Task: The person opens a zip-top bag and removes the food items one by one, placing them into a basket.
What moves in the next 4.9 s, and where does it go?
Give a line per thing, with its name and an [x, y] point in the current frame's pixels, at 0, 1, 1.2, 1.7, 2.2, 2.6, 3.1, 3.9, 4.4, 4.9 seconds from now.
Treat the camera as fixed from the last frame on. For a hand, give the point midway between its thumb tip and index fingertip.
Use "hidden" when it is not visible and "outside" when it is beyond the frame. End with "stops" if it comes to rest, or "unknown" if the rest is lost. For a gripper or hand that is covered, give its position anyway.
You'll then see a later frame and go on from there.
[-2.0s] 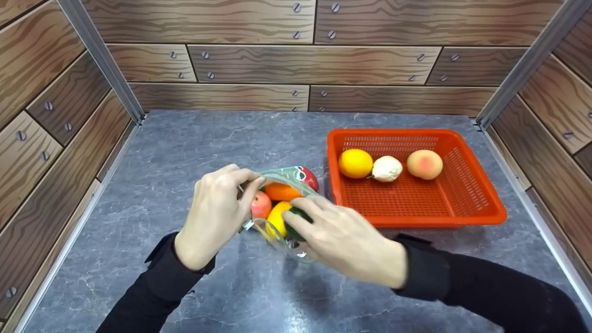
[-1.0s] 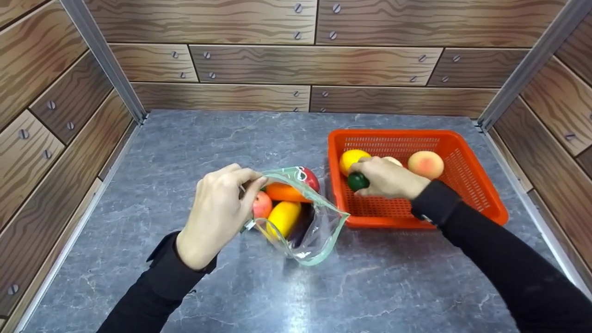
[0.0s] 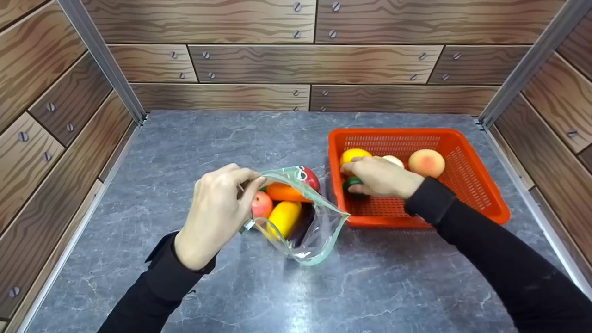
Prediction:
purple eggplant: [302, 225] hidden hidden hidden hidden [298, 225] [330, 204] [393, 178] [393, 177] [389, 186]
left hand: [274, 187] [276, 187] [277, 188] [282, 196] [280, 192] [278, 188] stops
right hand: [352, 188] [294, 227] [297, 240] [300, 251] [302, 229] [299, 226] [344, 200] [397, 171] [402, 189] [395, 193]

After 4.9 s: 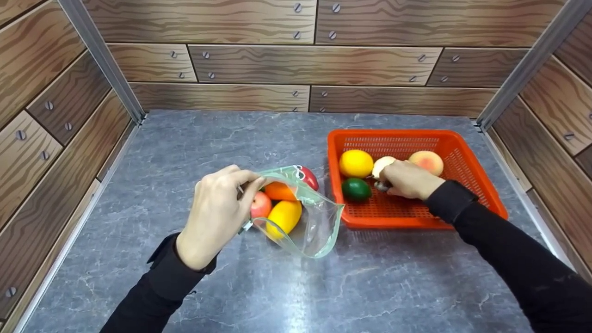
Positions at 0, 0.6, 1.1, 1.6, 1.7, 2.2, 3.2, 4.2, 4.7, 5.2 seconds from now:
purple eggplant: [388, 187] [413, 190] stops
orange carrot with green top: [281, 191] [281, 191] [281, 191] [281, 191] [277, 193] [281, 192] [337, 213] [433, 189] [402, 192] [400, 200]
right hand: [394, 194] [347, 202] [287, 221] [285, 209] [290, 202] [306, 196] [349, 210] [450, 184] [417, 186] [419, 200]

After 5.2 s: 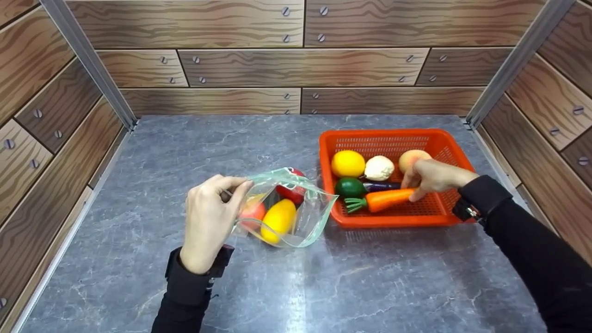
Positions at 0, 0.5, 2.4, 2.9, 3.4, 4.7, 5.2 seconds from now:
pinkish-red apple: [253, 214] [253, 214] hidden [264, 205] [314, 214] [440, 186] [437, 198]
right hand: [410, 199] [409, 201] [256, 217] [270, 212] [318, 227] [438, 193] [439, 197]

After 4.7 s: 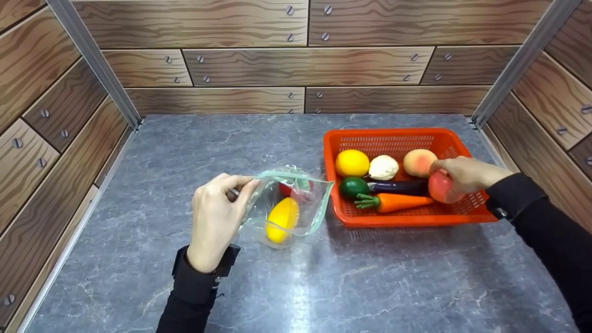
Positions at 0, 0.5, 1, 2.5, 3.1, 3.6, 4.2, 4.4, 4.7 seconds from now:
pinkish-red apple: [446, 186] [442, 198] [436, 206] stops
yellow mango: [282, 220] [282, 220] [282, 220] [282, 220] [265, 217] [272, 213] [357, 193] [379, 187] [390, 177]
right hand: [442, 192] [444, 197] [403, 179] [284, 225] [280, 223] [281, 220] [348, 208] [366, 196] [381, 186]

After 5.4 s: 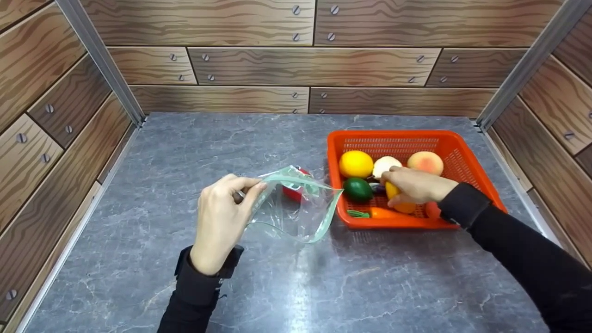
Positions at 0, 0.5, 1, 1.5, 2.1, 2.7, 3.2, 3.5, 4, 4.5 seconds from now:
clear zip-top bag with green trim: [293, 205] [293, 205] [288, 205] [293, 200] [293, 194] [295, 191] [287, 180] [290, 175] [287, 171] [286, 167]
red bell pepper: [297, 185] [297, 185] [297, 185] [297, 185] hidden hidden [269, 183] [277, 199] [315, 213] [402, 163]
left hand: [275, 190] [276, 189] [277, 190] [285, 193] [292, 199] [295, 202] [286, 205] [274, 195] [270, 190] [273, 198]
right hand: [389, 200] [383, 191] [311, 219] [285, 215] [305, 202] [301, 191] [285, 190] [289, 199] [320, 211] [402, 169]

